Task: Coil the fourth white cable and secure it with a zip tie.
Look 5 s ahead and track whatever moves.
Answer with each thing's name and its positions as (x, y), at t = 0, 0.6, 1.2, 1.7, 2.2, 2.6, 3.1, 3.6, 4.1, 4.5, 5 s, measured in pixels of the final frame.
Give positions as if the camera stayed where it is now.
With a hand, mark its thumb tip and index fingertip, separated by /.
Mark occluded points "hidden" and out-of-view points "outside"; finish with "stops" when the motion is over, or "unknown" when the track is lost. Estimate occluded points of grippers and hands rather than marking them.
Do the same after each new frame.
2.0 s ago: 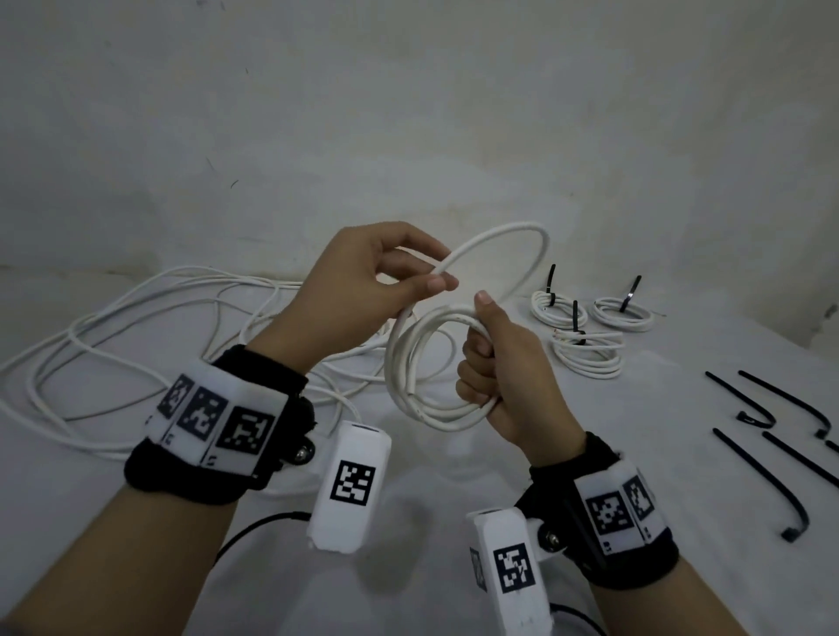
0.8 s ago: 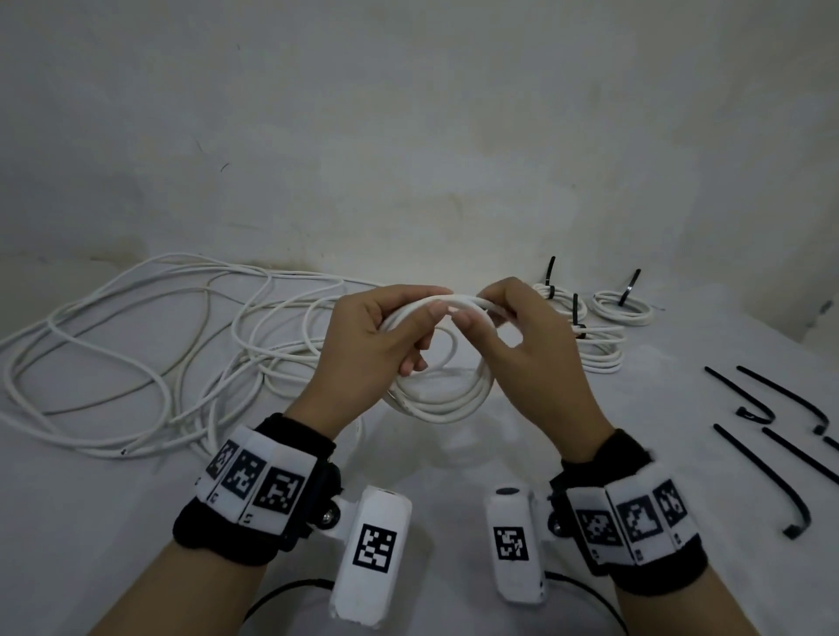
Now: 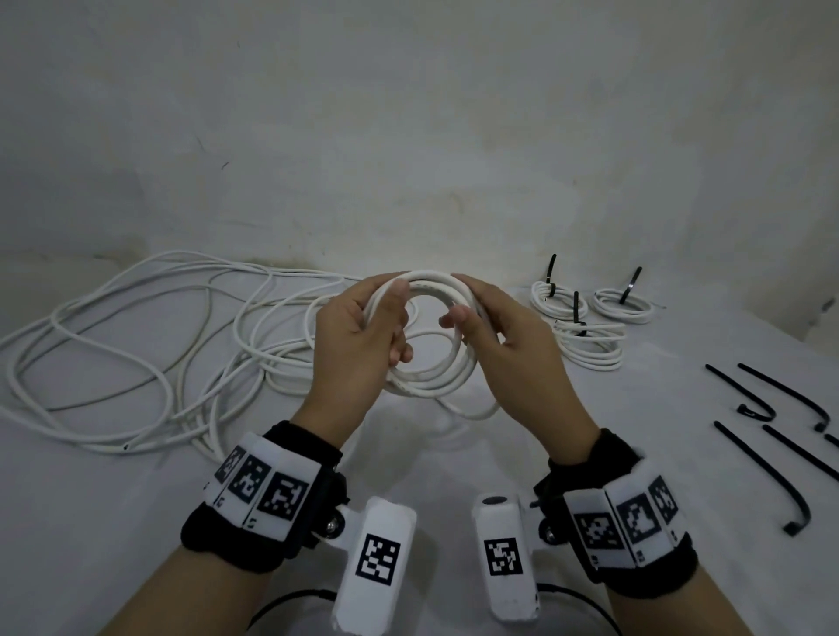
white cable: (423, 336) (440, 355) (452, 359) (456, 359) (505, 315) (501, 330) (490, 333) (469, 331) (468, 328) (464, 335) (463, 338)
left hand: (397, 277)/(420, 283) (399, 287)/(428, 294) (414, 288)/(434, 293) (433, 291)/(455, 299) (435, 363)/(432, 430) (427, 392)/(426, 411) (415, 351)/(424, 373) (403, 305)/(419, 293) (398, 307)/(415, 283) (415, 316)/(440, 292) (413, 301)/(447, 311)
right hand: (455, 303)/(445, 282) (492, 279)/(440, 321) (477, 315)/(455, 337) (504, 275)/(491, 337) (575, 268)/(558, 316) (564, 282)/(545, 322) (554, 277)/(535, 319) (550, 265)/(522, 327) (526, 267)/(505, 301) (510, 273)/(494, 302) (512, 275)/(498, 306)

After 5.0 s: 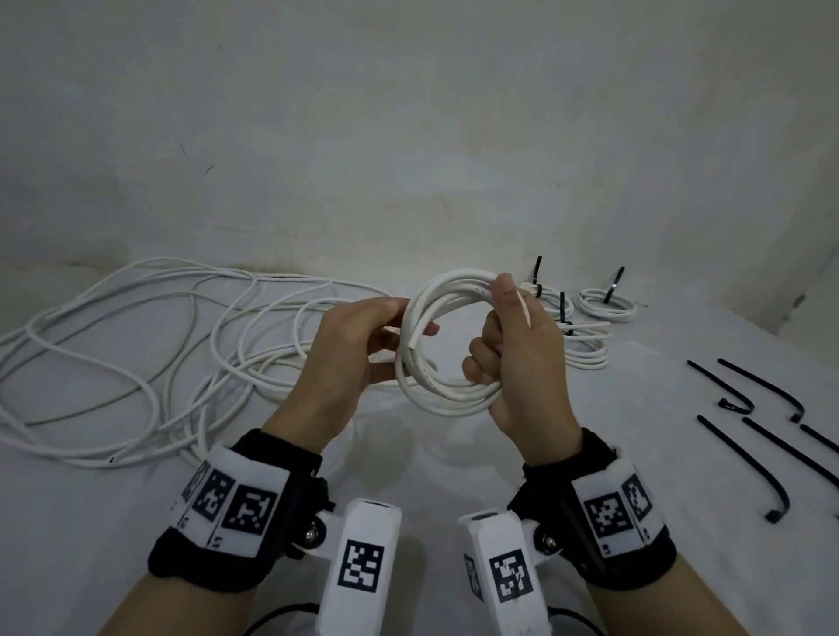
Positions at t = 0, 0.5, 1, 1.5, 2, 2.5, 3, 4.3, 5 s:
white cable: (455, 341) (447, 348) (439, 344) (443, 356) (438, 327) (442, 335) (456, 350) (449, 363) (475, 367)
left hand: (405, 305)/(438, 314) (426, 320)/(432, 327) (411, 311)/(425, 314) (421, 319)/(435, 328) (405, 305)/(429, 310) (404, 309)/(431, 319) (418, 318)/(442, 327) (431, 335)/(445, 344) (453, 291)/(455, 348)
right hand: (502, 277)/(489, 309) (494, 276)/(488, 322) (478, 283)/(456, 296) (461, 301)/(474, 302) (468, 299)/(492, 312) (464, 316)/(469, 299) (462, 356)/(454, 320) (448, 320)/(438, 283) (478, 323)/(487, 307)

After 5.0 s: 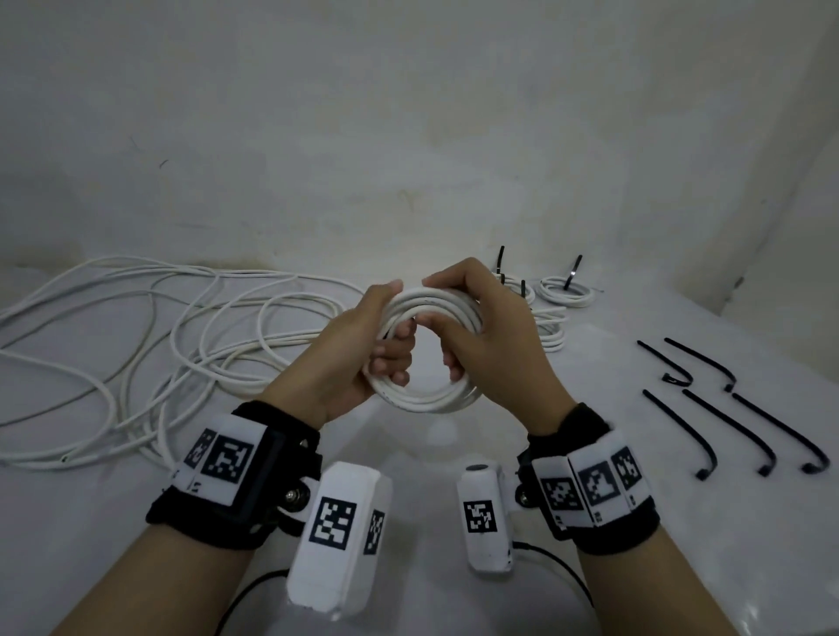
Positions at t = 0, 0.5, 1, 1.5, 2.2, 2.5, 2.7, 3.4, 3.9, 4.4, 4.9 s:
white cable: (425, 350) (539, 403) (528, 426) (443, 404) (434, 419) (421, 410) (429, 406) (424, 409) (424, 414) (436, 420) (424, 428)
black zip tie: (684, 428) (684, 428) (659, 413) (462, 313) (450, 341) (463, 317) (467, 311) (434, 339) (436, 356) (459, 346) (455, 354)
left hand: (402, 279)/(403, 332) (529, 328)/(518, 376) (532, 353)/(502, 396) (436, 347)/(419, 388) (462, 386)/(469, 366) (440, 369)/(447, 356) (426, 354)/(439, 358) (423, 353)/(435, 367) (438, 361)/(440, 376) (449, 364)/(452, 377) (447, 369)/(454, 363)
right hand: (426, 308)/(433, 292) (641, 329)/(626, 344) (671, 432)/(688, 436) (444, 350)/(442, 348) (433, 357)/(418, 366) (445, 334)/(435, 335) (457, 321)/(483, 297) (457, 339)/(453, 332) (450, 346)/(437, 334) (480, 313)/(480, 314) (471, 311)/(476, 316)

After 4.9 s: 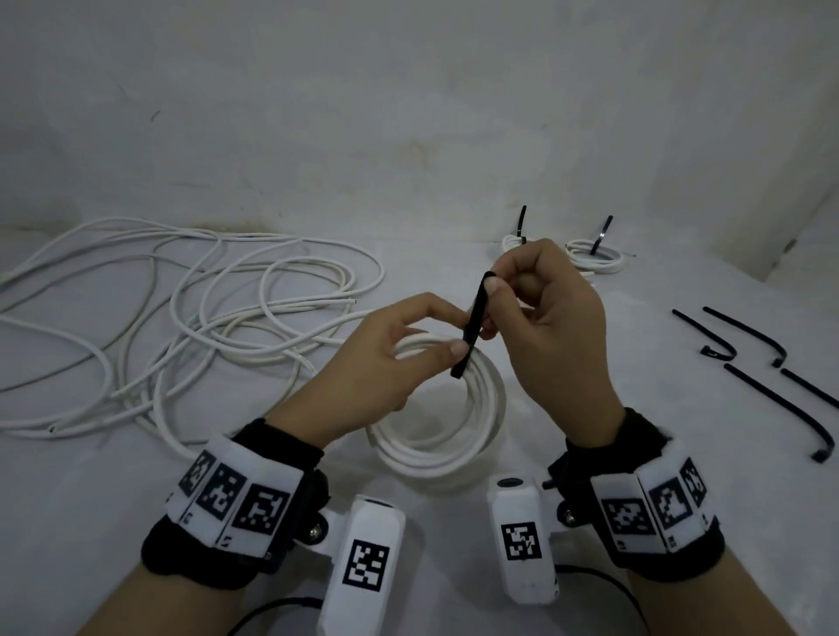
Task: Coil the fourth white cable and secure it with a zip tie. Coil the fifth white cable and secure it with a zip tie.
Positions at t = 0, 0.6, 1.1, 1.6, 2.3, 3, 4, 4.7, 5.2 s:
white cable: (437, 405) (439, 403) (398, 335) (445, 312) (463, 325) (459, 309) (640, 298) (633, 291) (645, 281)
black zip tie: (473, 323) (476, 317) (396, 246) (448, 214) (445, 232) (419, 226) (621, 263) (609, 258) (613, 250)
left hand: (464, 339)/(472, 333) (455, 336)/(474, 327) (347, 268)/(401, 270) (402, 286)/(445, 300) (422, 316)/(443, 328) (398, 286)/(440, 293) (482, 380)/(470, 337) (482, 379)/(470, 338) (451, 350)/(445, 362)
right hand: (493, 272)/(499, 277) (486, 279)/(478, 271) (425, 333)/(425, 291) (479, 290)/(460, 263) (495, 270)/(456, 261) (479, 277)/(473, 285) (671, 283)/(666, 297) (661, 292)/(669, 302) (442, 271)/(431, 271)

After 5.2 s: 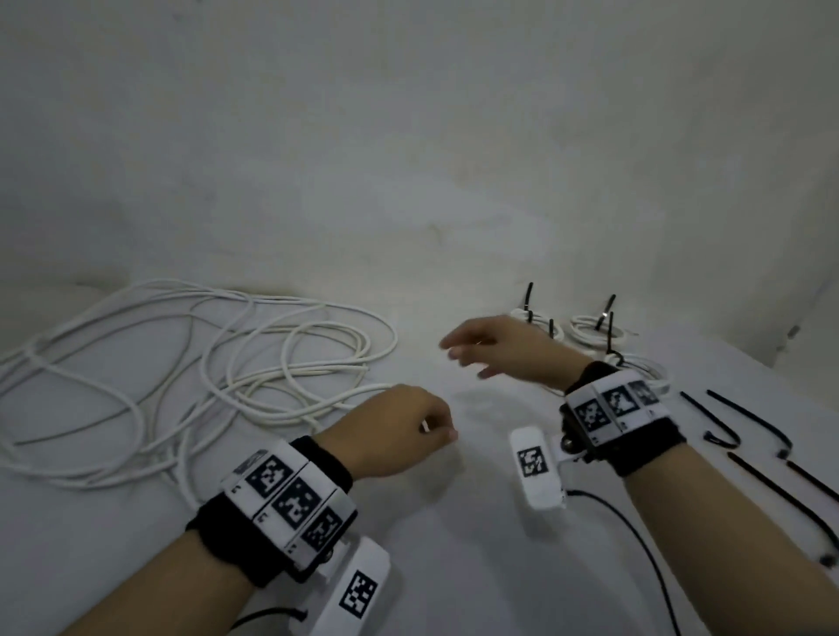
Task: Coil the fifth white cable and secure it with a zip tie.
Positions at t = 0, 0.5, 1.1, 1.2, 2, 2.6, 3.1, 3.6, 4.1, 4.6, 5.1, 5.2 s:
white cable: (275, 391) (363, 360) (410, 383) (411, 423) (377, 489) (379, 305) (416, 229) (365, 302) (390, 358) (398, 380) (349, 331) (342, 327)
left hand: (457, 427)/(451, 437) (300, 366)/(316, 389) (242, 352)/(234, 372) (244, 370)/(241, 386) (281, 451)/(301, 451) (307, 297)/(319, 316) (294, 245)/(290, 291) (256, 203)/(260, 234) (383, 301)/(377, 344) (344, 331)/(345, 377) (264, 309)/(261, 342) (251, 306)/(250, 337)
right hand: (452, 350)/(443, 349) (384, 336)/(386, 359) (541, 388)/(552, 410) (551, 445)/(548, 465) (350, 333)/(343, 340) (400, 328)/(366, 317) (491, 255)/(465, 254) (439, 382)/(394, 373) (380, 323)/(365, 321) (381, 329)/(384, 345) (459, 350)/(458, 352) (479, 342)/(475, 347)

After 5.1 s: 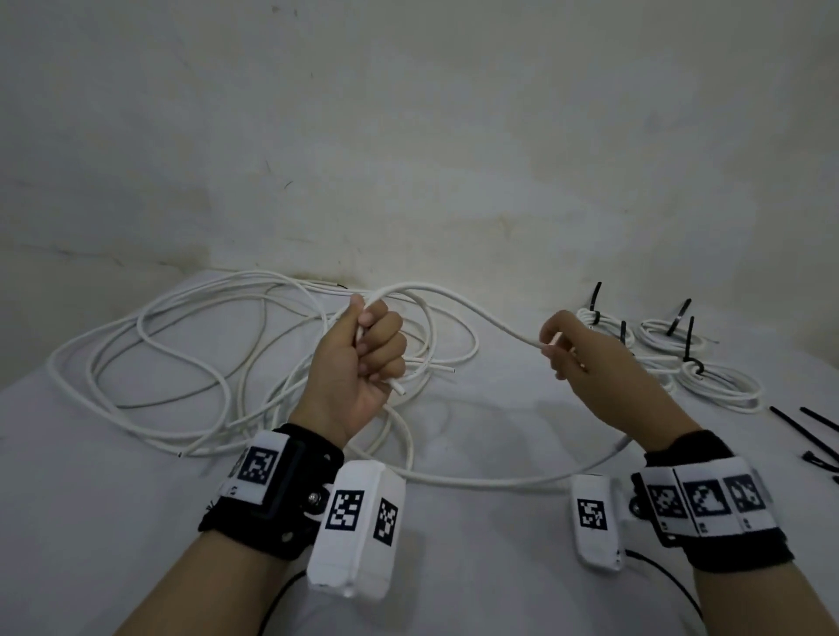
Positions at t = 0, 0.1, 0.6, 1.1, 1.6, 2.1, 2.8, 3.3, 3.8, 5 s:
white cable: (413, 321) (406, 317) (403, 322) (451, 391) (460, 410) (473, 389) (479, 394) (457, 383) (382, 321) (454, 409)
left hand: (363, 293)/(366, 326) (351, 289)/(355, 320) (346, 289)/(361, 316) (431, 323)/(436, 359) (466, 351)/(479, 398) (448, 325)/(447, 372) (462, 332)/(454, 374) (432, 325)/(413, 361) (343, 291)/(329, 324) (451, 340)/(455, 376)
right hand: (545, 346)/(545, 348) (567, 339)/(563, 343) (542, 348)/(542, 360) (455, 436)/(479, 419) (477, 379)/(480, 376) (498, 330)/(476, 334) (500, 326)/(467, 352) (498, 351)/(478, 360) (617, 325)/(610, 344) (447, 433)/(460, 422)

